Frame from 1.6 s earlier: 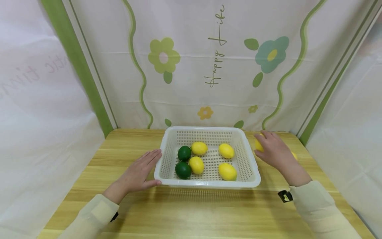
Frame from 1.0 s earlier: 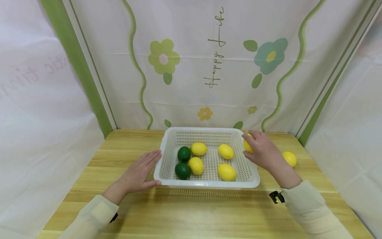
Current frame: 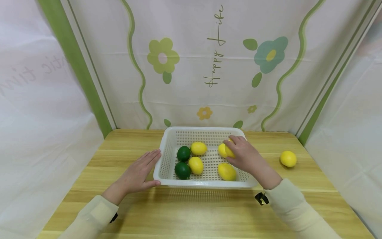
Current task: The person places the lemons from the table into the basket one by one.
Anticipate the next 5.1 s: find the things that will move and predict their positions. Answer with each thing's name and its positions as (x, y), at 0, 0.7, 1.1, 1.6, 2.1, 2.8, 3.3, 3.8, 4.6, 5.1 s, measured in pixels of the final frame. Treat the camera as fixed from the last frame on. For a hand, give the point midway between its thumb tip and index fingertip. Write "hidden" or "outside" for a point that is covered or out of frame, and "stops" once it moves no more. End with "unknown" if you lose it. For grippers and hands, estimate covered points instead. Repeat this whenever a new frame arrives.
yellow lemon: (231, 149) (224, 152) (220, 154) (217, 157) (214, 159) (211, 163) (211, 166) (210, 174) stops
right hand: (226, 151) (219, 154) (215, 156) (211, 158) (209, 161) (205, 164) (205, 166) (205, 165) (214, 161) (223, 155)

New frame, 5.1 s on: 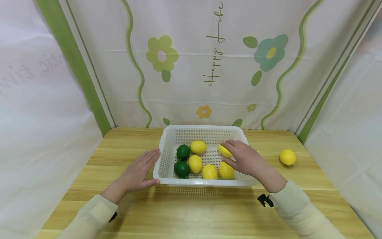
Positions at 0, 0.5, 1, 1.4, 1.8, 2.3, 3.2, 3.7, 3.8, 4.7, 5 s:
right hand: (222, 154) (235, 147) (248, 142) (259, 140) (270, 140) (279, 142) (285, 147) (284, 151) (284, 151) (282, 155) (283, 155)

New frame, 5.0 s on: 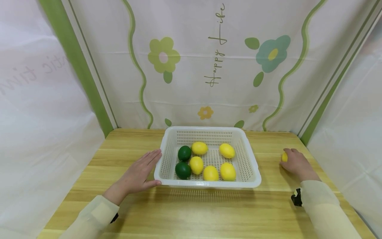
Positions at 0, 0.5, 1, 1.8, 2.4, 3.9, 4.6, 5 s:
yellow lemon: (288, 157) (288, 158) (289, 156) (286, 154) (280, 151) (269, 144) (259, 142) (252, 143)
right hand: (285, 157) (286, 157) (286, 156) (281, 154) (276, 151) (265, 143) (257, 142) (248, 144)

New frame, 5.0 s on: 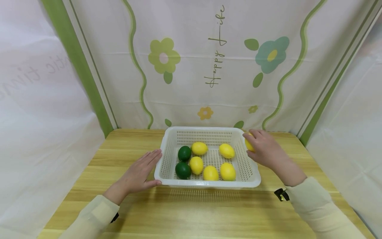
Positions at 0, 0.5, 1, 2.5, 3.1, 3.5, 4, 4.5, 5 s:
yellow lemon: (251, 143) (243, 145) (237, 147) (222, 154) (220, 156) (219, 156) (214, 156) (206, 158) (206, 158)
right hand: (248, 144) (239, 146) (233, 148) (217, 157) (215, 158) (214, 159) (214, 158) (215, 157) (217, 156)

